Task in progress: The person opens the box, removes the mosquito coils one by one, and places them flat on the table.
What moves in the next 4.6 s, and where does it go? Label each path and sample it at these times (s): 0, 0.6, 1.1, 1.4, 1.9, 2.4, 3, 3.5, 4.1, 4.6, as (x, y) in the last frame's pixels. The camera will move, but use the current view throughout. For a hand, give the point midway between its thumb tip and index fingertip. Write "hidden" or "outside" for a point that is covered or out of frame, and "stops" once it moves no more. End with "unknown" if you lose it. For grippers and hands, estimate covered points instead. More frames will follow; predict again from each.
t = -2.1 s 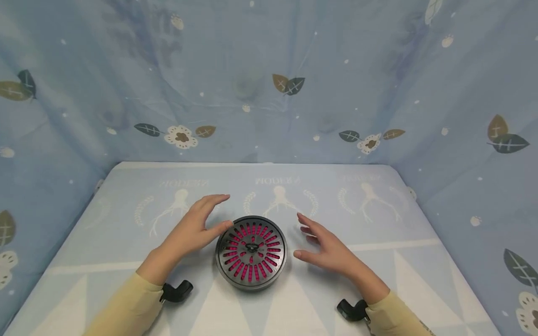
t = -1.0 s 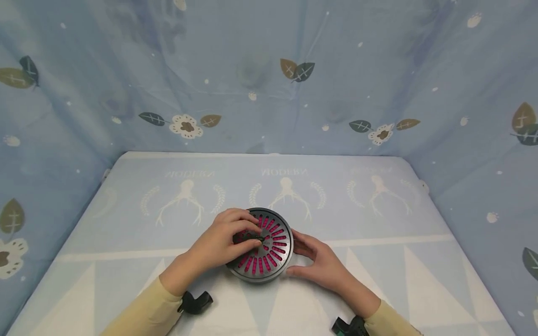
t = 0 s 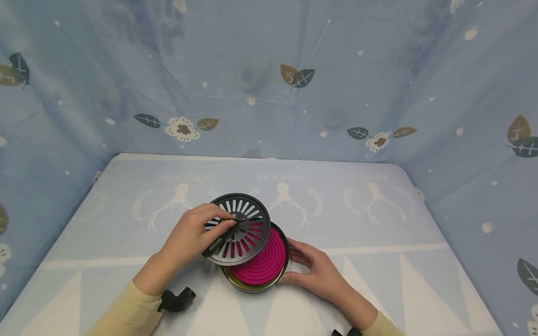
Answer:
black slotted round lid: (236, 229) (191, 212) (174, 220) (171, 219) (172, 225) stops
left hand: (231, 224) (184, 206) (167, 214) (165, 213) (165, 219) (165, 219) (197, 233) (224, 251) stops

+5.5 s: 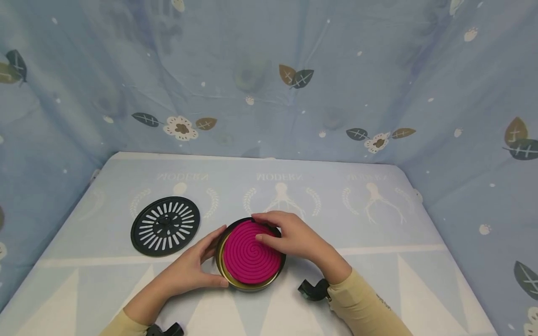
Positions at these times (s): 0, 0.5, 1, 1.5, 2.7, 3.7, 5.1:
pink mosquito coil: (253, 252) (253, 254) (253, 254) (254, 254) (256, 252) (290, 211) (299, 188)
right hand: (252, 229) (252, 230) (256, 224) (258, 225) (269, 230) (307, 201) (315, 183)

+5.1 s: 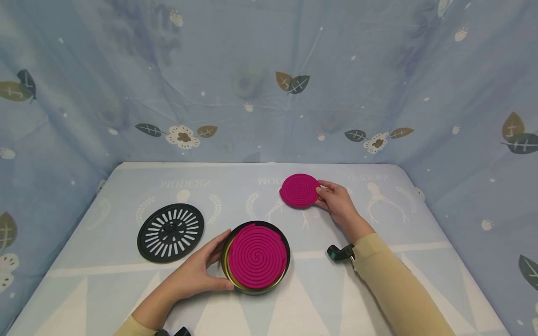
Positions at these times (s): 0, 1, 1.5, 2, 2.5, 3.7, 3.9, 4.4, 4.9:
right hand: (315, 185) (314, 184) (316, 185) (319, 188) (322, 189) (308, 196) (300, 201) (282, 211) (267, 221)

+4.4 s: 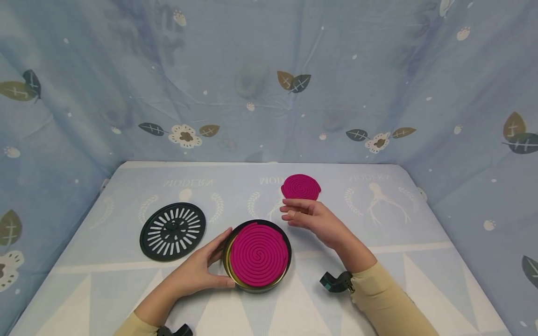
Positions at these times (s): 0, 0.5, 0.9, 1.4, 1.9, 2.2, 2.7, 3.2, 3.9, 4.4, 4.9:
right hand: (283, 209) (268, 219) (263, 225) (260, 227) (261, 227) (261, 227) (261, 226) (264, 230) (265, 239) (266, 238) (269, 230)

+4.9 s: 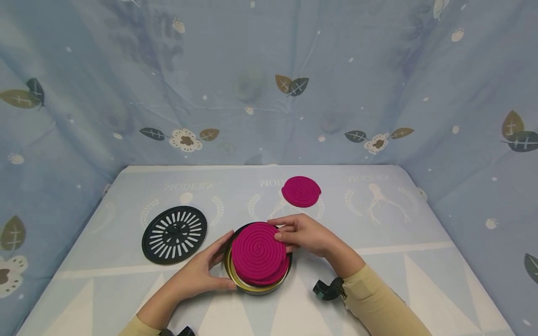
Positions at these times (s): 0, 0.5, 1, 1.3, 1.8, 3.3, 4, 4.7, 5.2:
pink mosquito coil: (259, 250) (263, 237) (279, 221) (294, 213) (313, 203) (341, 190) stops
right hand: (269, 232) (277, 221) (294, 209) (308, 203) (328, 196) (356, 185) (359, 186) (357, 186) (362, 187)

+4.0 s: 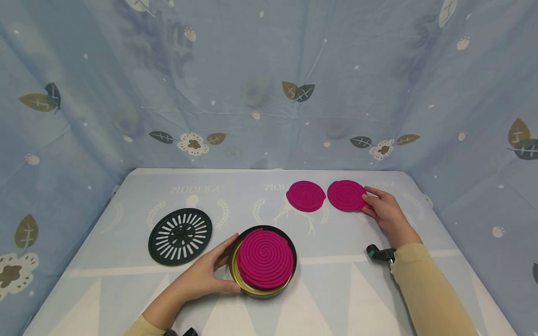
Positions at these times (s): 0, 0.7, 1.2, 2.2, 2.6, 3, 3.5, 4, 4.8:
right hand: (363, 191) (361, 191) (367, 193) (370, 194) (369, 192) (357, 190) (330, 196) (302, 206) (271, 222)

